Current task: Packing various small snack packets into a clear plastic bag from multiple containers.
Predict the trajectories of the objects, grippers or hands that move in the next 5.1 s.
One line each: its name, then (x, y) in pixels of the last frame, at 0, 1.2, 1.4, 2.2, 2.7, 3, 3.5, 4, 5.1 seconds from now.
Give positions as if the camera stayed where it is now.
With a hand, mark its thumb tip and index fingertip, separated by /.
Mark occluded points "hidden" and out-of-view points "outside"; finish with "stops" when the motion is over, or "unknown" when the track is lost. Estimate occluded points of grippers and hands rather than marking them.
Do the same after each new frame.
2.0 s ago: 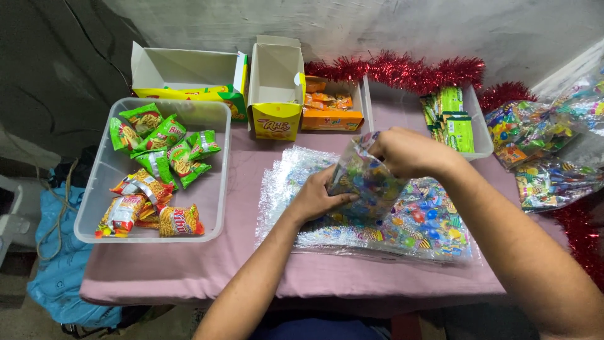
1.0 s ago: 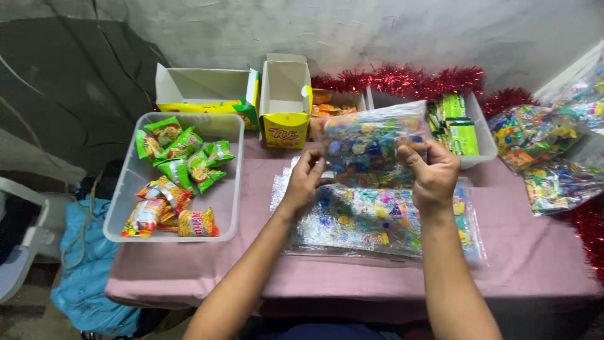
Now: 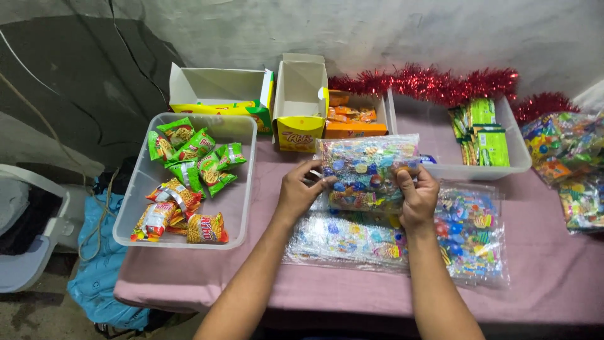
clear balloon-print plastic bag with snacks: (368, 175) (337, 154) (334, 152) (344, 166) (347, 177) (348, 180) (353, 191) (340, 166) (335, 156)
left hand: (334, 180)/(322, 163) (315, 161)/(317, 153) (315, 166)/(318, 159) (327, 177)/(330, 169) (330, 182)/(334, 176) (330, 184)/(333, 176) (333, 188)/(334, 182) (320, 176)/(323, 167) (323, 175)/(322, 164)
right hand: (400, 168)/(398, 172) (374, 181)/(384, 182) (379, 178)/(383, 182) (385, 166)/(383, 156) (389, 165)/(386, 166) (396, 159)/(392, 158) (403, 158)/(393, 152) (388, 164)/(397, 157) (381, 167)/(388, 174)

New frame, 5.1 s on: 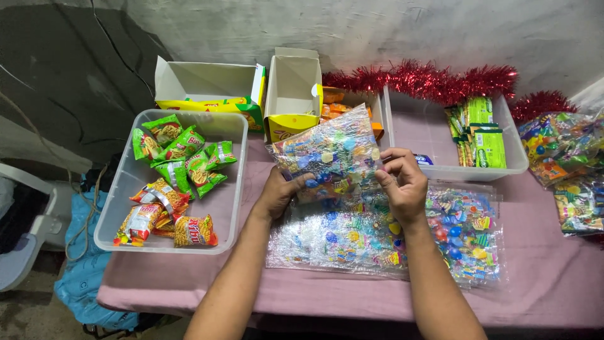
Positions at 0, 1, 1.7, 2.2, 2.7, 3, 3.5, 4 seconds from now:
clear balloon-print plastic bag with snacks: (329, 158) (321, 150) (331, 161) (330, 160) (335, 165) (340, 166) (345, 181) (344, 189)
left hand: (317, 177)/(316, 165) (299, 169)/(299, 163) (306, 168)/(309, 163) (306, 166)/(308, 158) (313, 170)/(315, 163) (315, 171)/(319, 166) (320, 176)/(323, 175) (318, 173)/(321, 178)
right hand: (377, 169)/(384, 176) (368, 178)/(374, 179) (383, 178)/(385, 160) (383, 174)/(386, 163) (383, 169)/(382, 164) (388, 168)/(386, 166) (393, 164)/(389, 163) (400, 160)/(393, 167)

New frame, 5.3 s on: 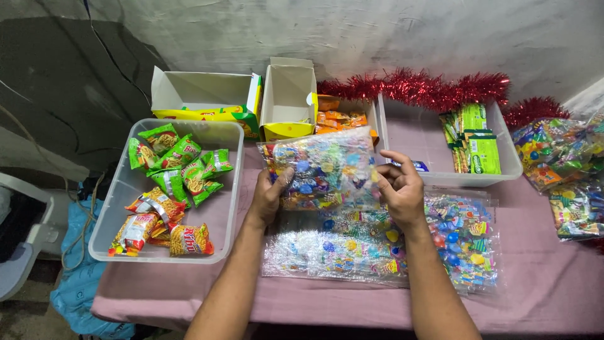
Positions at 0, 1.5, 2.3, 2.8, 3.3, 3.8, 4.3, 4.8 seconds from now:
clear balloon-print plastic bag with snacks: (323, 172) (325, 169) (336, 184) (337, 192) (325, 175) (318, 167) (323, 172) (315, 160)
left hand: (298, 168)/(300, 176) (298, 166)/(300, 168) (303, 175)/(305, 180) (312, 178)/(311, 184) (288, 169)/(290, 171) (296, 168)/(294, 162) (300, 167)/(294, 171) (284, 162)/(284, 160)
right hand: (376, 175)/(383, 151) (383, 176)/(375, 185) (388, 174)/(394, 156) (387, 172)/(387, 167) (379, 180)/(385, 151) (370, 183)/(373, 156) (376, 178)/(384, 158) (367, 184)/(375, 187)

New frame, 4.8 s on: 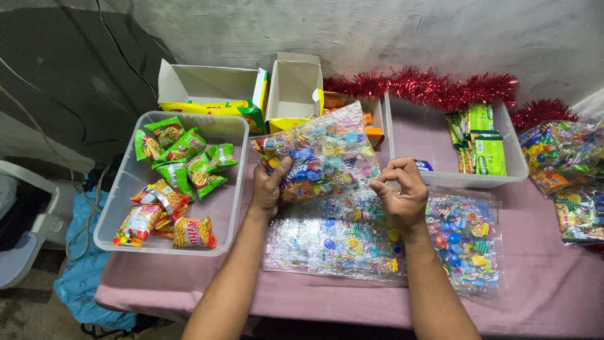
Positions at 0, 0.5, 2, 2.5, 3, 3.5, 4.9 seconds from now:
clear balloon-print plastic bag with snacks: (319, 156) (320, 159) (342, 195) (340, 195) (337, 189) (333, 178) (328, 163)
left hand: (288, 157)/(288, 155) (294, 158)/(293, 153) (312, 175)/(316, 176) (309, 175)/(313, 176) (301, 173)/(305, 171) (300, 163)/(302, 161) (289, 155)/(283, 140)
right hand: (371, 181)/(378, 185) (371, 182)/(378, 188) (402, 175)/(397, 154) (400, 165)/(398, 164) (402, 168)/(399, 168) (386, 173)/(399, 151) (383, 180)/(391, 152)

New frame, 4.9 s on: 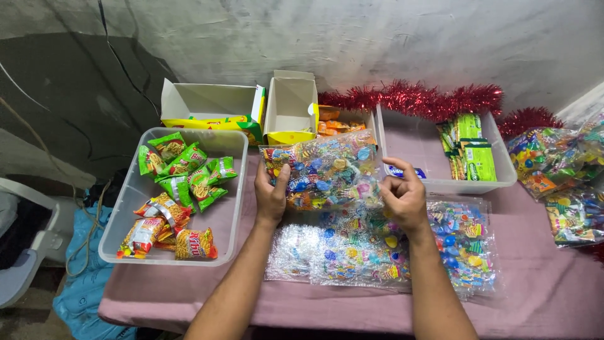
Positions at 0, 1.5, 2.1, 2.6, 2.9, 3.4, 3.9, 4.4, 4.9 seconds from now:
clear balloon-print plastic bag with snacks: (325, 173) (329, 182) (336, 194) (338, 196) (342, 197) (340, 206) (340, 205) (339, 198) (336, 191)
left hand: (287, 166)/(281, 152) (295, 170)/(288, 154) (300, 176)/(285, 157) (309, 176)/(290, 157) (315, 178)/(294, 156) (304, 192)/(276, 156) (321, 167)/(323, 154) (317, 166)/(315, 155) (310, 163)/(308, 154)
right hand: (378, 187)/(384, 161) (383, 185)/(383, 194) (398, 179)/(392, 173) (394, 178)/(391, 168) (393, 173)/(392, 170) (394, 177)/(386, 177) (387, 177)/(380, 172) (378, 178)/(379, 167) (377, 183)/(380, 163)

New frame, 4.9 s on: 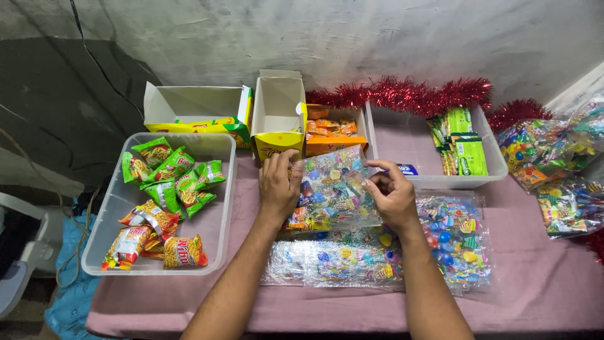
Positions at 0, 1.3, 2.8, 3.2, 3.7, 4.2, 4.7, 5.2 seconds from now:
clear balloon-print plastic bag with snacks: (327, 192) (323, 188) (319, 184) (320, 186) (324, 190) (331, 196) (336, 203) (334, 204)
left hand: (300, 164)/(298, 154) (295, 162)/(292, 153) (286, 161)/(287, 155) (295, 166)/(295, 161) (302, 170)/(300, 162) (307, 173)/(305, 165) (313, 177)/(310, 168) (312, 179)/(310, 168)
right hand: (368, 182)/(371, 161) (373, 196)/(366, 168) (364, 205)/(367, 206) (368, 194)/(371, 203) (368, 179)/(366, 194) (374, 168)/(374, 183) (379, 167)/(373, 164) (380, 168)/(375, 159)

